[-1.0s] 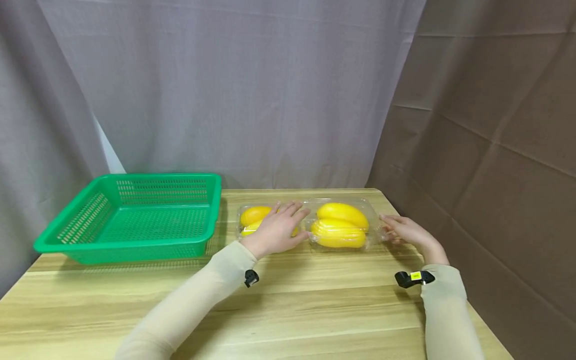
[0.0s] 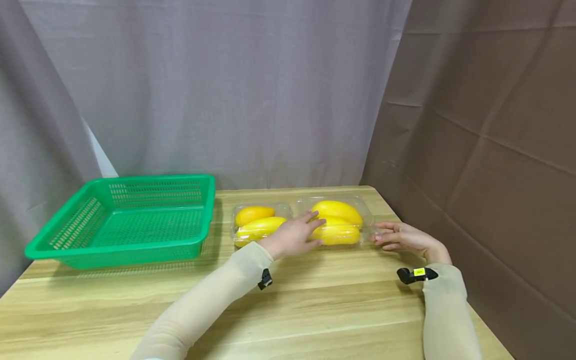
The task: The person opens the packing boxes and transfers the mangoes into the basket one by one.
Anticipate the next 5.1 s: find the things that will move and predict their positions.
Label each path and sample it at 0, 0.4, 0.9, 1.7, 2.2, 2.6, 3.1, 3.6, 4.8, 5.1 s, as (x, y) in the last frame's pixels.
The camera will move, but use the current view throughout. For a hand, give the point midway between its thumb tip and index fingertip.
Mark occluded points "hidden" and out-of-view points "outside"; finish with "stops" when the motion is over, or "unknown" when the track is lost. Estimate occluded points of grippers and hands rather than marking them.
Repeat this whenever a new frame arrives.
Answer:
right hand: (384, 231) (386, 231) (382, 231) (378, 227) (379, 227) (380, 226) (380, 226) (380, 226) (377, 223) (375, 223)

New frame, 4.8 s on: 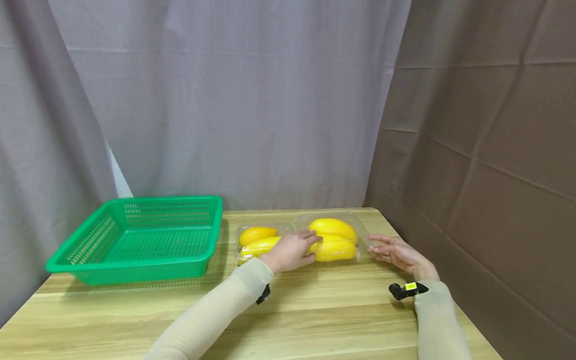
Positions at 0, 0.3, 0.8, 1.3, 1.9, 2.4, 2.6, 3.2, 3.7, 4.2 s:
right hand: (380, 243) (378, 243) (381, 245) (366, 248) (350, 245) (348, 247) (343, 249) (326, 251) stops

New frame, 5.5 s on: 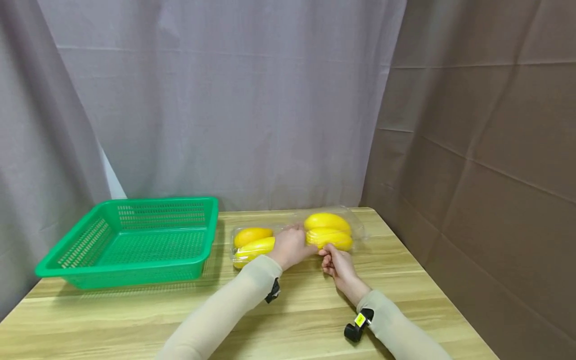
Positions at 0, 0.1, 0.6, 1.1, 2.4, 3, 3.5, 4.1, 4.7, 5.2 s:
right hand: (331, 249) (332, 250) (332, 250) (330, 248) (331, 247) (336, 252) (328, 233) stops

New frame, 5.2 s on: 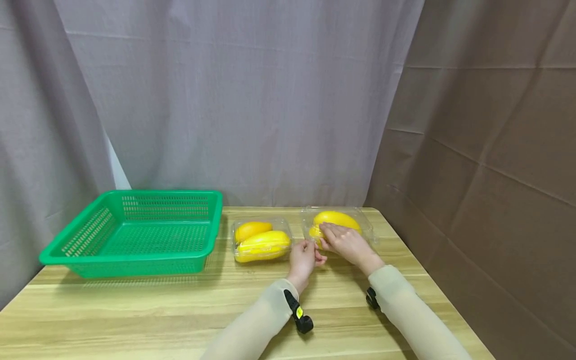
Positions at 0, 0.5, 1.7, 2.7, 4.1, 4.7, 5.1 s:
yellow mango: (334, 237) (334, 238) (338, 247) (340, 252) stops
left hand: (326, 246) (326, 245) (330, 255) (332, 263) (325, 260) (329, 264) (331, 238)
right hand: (330, 232) (330, 232) (340, 187) (384, 191) (373, 229) (375, 240) (376, 239)

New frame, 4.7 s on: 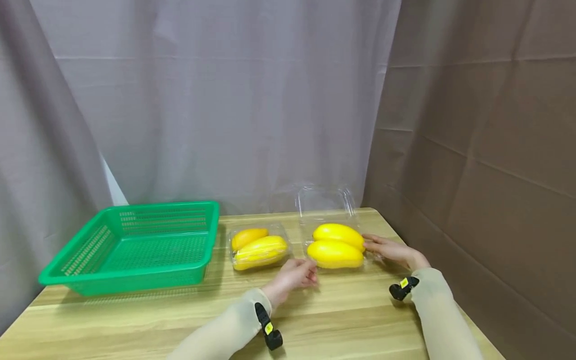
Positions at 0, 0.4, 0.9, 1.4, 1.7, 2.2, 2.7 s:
yellow mango: (335, 254) (335, 254) (336, 255) (338, 254) (338, 254) (336, 250) (327, 217)
left hand: (327, 266) (328, 241) (333, 242) (339, 249) (340, 249) (340, 244) (331, 213)

